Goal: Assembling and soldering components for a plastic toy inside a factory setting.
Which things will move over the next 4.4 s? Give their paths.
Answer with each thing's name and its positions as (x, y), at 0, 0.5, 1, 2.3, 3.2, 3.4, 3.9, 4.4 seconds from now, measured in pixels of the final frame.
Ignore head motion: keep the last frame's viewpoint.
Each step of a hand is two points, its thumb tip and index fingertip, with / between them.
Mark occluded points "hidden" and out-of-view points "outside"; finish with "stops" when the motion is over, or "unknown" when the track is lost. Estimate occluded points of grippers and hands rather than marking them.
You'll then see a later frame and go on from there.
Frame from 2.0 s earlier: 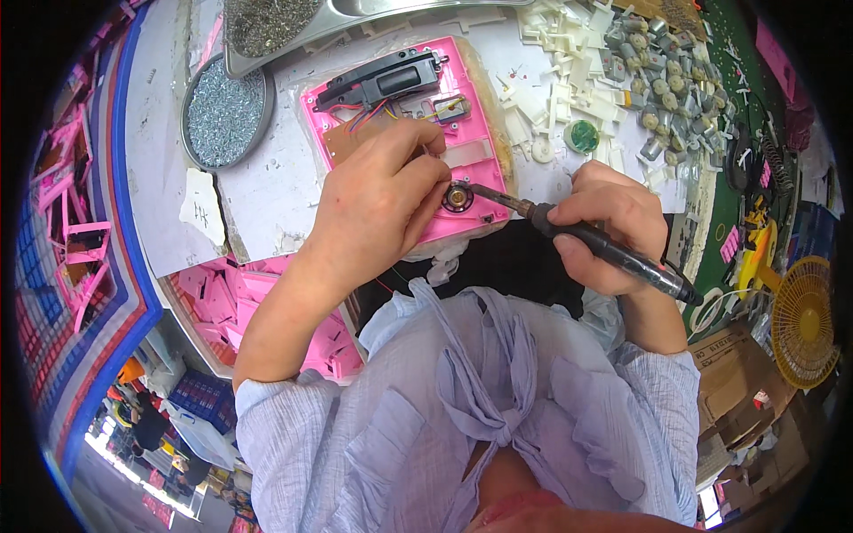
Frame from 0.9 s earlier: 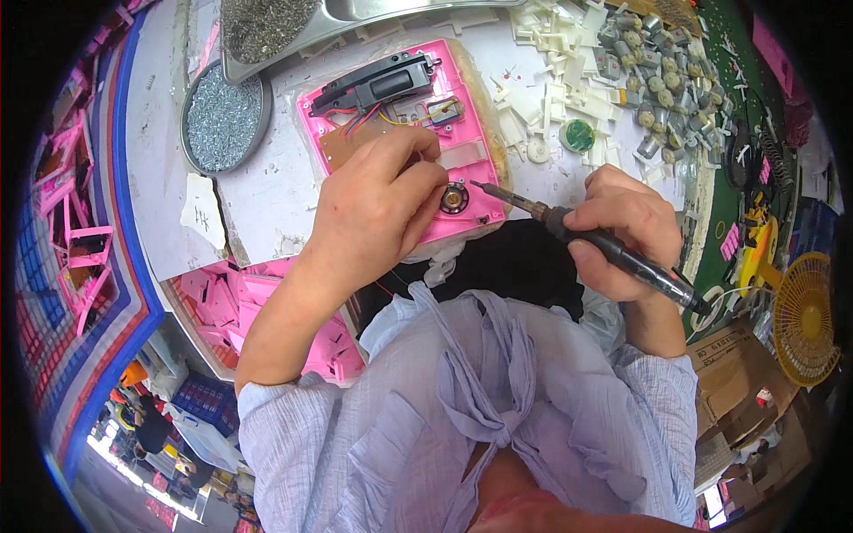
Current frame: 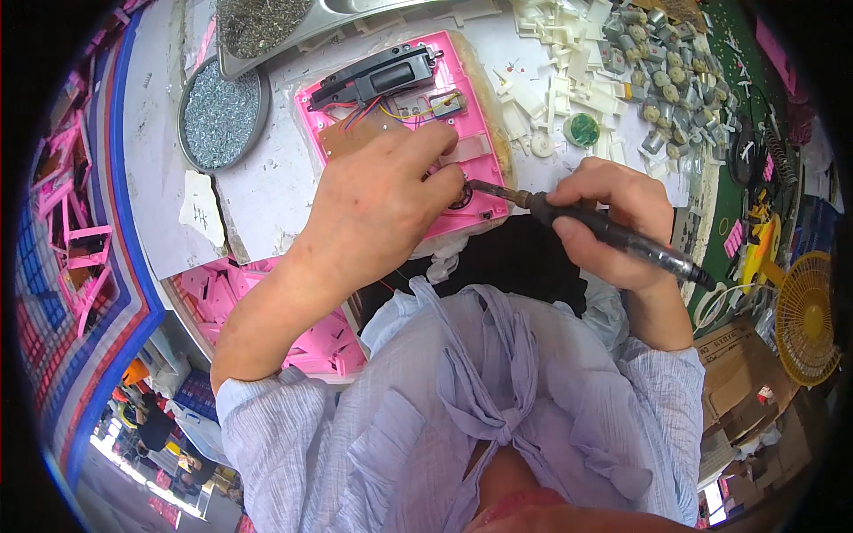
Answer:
black soldering iron: (606, 231) (732, 260) (798, 243) hidden hidden hidden hidden hidden
left hand: (433, 195)/(445, 176) (433, 192)/(437, 181) (426, 184)/(434, 170) (415, 190)/(427, 163) (409, 145)/(418, 109) (409, 142)/(428, 104) (404, 147)/(416, 110) (411, 132)/(415, 106)
right hand: (555, 223)/(558, 197) (729, 237)/(733, 213) (803, 219)/(804, 215) (464, 198)/(479, 195) (454, 105)/(489, 97) (466, 103)/(485, 98) (467, 142)/(475, 128) unknown

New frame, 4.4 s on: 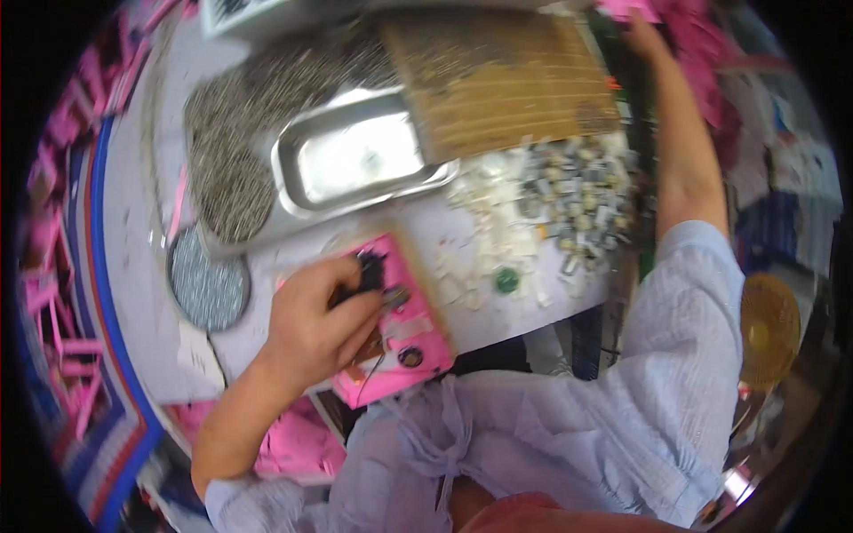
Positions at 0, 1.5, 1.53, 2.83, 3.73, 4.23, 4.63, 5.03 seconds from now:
pink plastic back cover: (626, 9) (352, 426) (358, 416) (353, 357) (354, 339) (367, 325) stops
left hand: (365, 318)/(366, 304) (346, 374)/(268, 319) (361, 376)/(274, 322) (330, 381)/(315, 344) (362, 381)/(352, 335) (372, 379)/(365, 339) (379, 375)/(367, 336) (378, 379)/(366, 348)
right hand: (614, 20)/(614, 4) (434, 351)/(445, 262) (440, 348)/(452, 265) (429, 332)/(392, 310) (428, 342)/(403, 303) (426, 279)/(427, 264) (405, 267)/(427, 264) (263, 268)/(257, 255)

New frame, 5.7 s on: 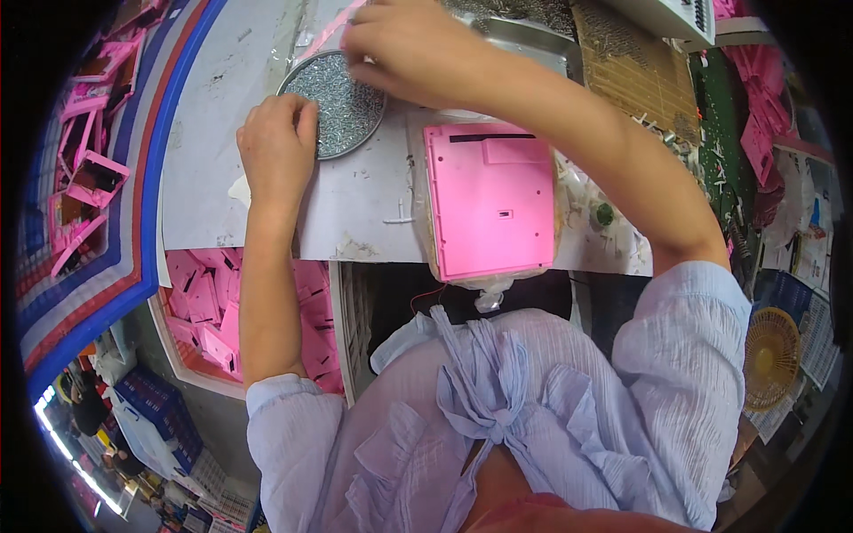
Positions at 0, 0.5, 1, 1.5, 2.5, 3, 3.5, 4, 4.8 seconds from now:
gray electric screwdriver: hidden hidden hidden hidden hidden hidden hidden (696, 72) (656, 78)
left hand: (312, 104)/(303, 108) (426, 158)/(414, 158) (436, 155)/(412, 152) (431, 163)/(420, 158) (493, 179)/(489, 170) (522, 211)/(530, 189) (318, 127)/(309, 127) (315, 130)/(301, 143) (328, 166)/(318, 161)
right hand: (356, 70)/(360, 45) (556, 111)/(556, 112) (534, 119)/(541, 114) (543, 110)/(542, 114) (587, 134)/(586, 126) (602, 161)/(602, 156) unknown

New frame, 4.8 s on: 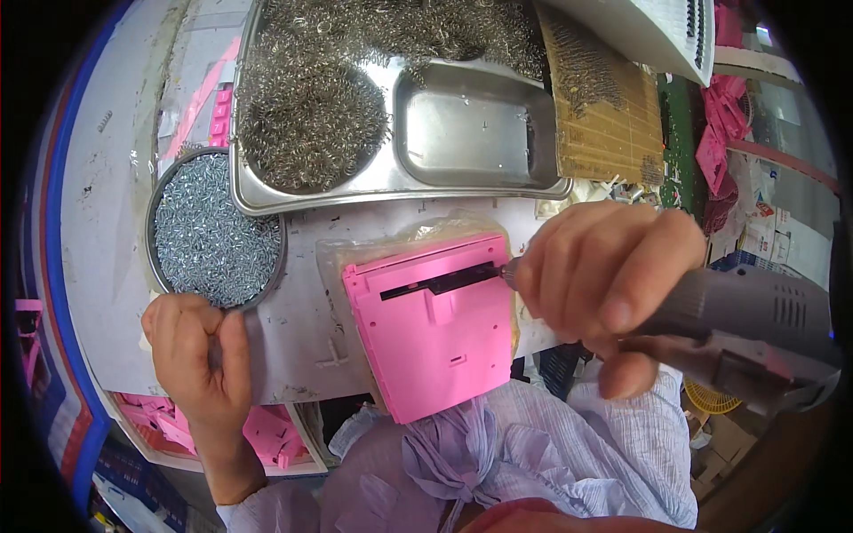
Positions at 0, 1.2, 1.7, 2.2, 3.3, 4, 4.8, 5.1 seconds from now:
gray electric screwdriver: (713, 324) (751, 327) (758, 302) hidden hidden (751, 481) (723, 493) (709, 516)
left hand: (234, 320)/(220, 324) (387, 373)/(375, 369) (491, 418)/(485, 410) (498, 428)/(491, 431) (423, 371)/(414, 373) (487, 358)/(489, 340) (475, 370)/(490, 353) (478, 375)/(489, 362)
right hand: (616, 427)/(630, 324) (730, 383)/(744, 311) (714, 365)/(788, 289) (509, 438)/(516, 432) (774, 145)/(739, 33) (750, 455)/(769, 485) (712, 481)/(724, 479) (689, 512)/(701, 493)

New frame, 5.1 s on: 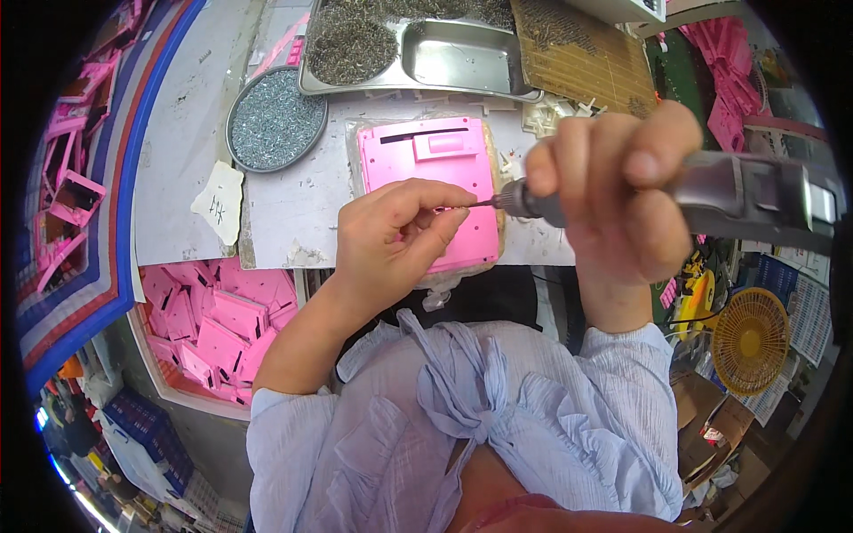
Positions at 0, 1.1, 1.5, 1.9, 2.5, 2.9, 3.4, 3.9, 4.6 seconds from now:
gray electric screwdriver: (693, 195) (681, 202) (704, 242) (681, 232) (645, 303) (623, 313) (649, 218) (620, 79) (620, 201)
left hand: (454, 213)/(462, 197) (431, 218)/(442, 204) (474, 249)/(485, 230) (478, 264)/(475, 253) (438, 229)/(439, 219) (443, 231)/(444, 220) (446, 232)/(445, 220) (447, 237)/(444, 230) (449, 235)/(442, 230)
right hand: (668, 222)/(653, 168) (659, 237)/(638, 186) (709, 266)/(693, 228) (667, 273)/(637, 210) (556, 311)/(566, 283) (538, 329)/(555, 302) (522, 240)/(545, 222) (508, 92)/(534, 106) (494, 203)/(509, 186)

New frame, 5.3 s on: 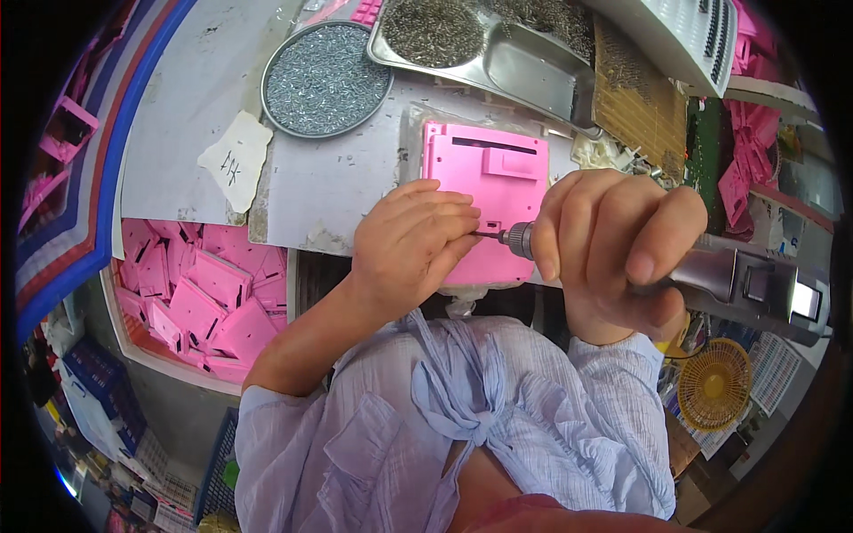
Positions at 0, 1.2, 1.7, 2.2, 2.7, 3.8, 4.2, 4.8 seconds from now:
gray electric screwdriver: (693, 273) (621, 157) (633, 249) (613, 282) (579, 320) (593, 276) (581, 319) (576, 381)
left hand: (467, 235)/(473, 222) (376, 128)/(369, 121) (422, 213)/(415, 198) (413, 242)/(409, 235) (409, 252)/(393, 253) (372, 235)/(353, 245) (409, 255)/(401, 248) (421, 266)/(453, 235)
right hand: (677, 347)/(644, 275) (447, 150)/(477, 136) (585, 265)/(518, 192) (522, 289)/(489, 239) (506, 321)/(475, 255) (426, 278)/(449, 250) (426, 306)/(442, 272) (450, 378)/(467, 337)

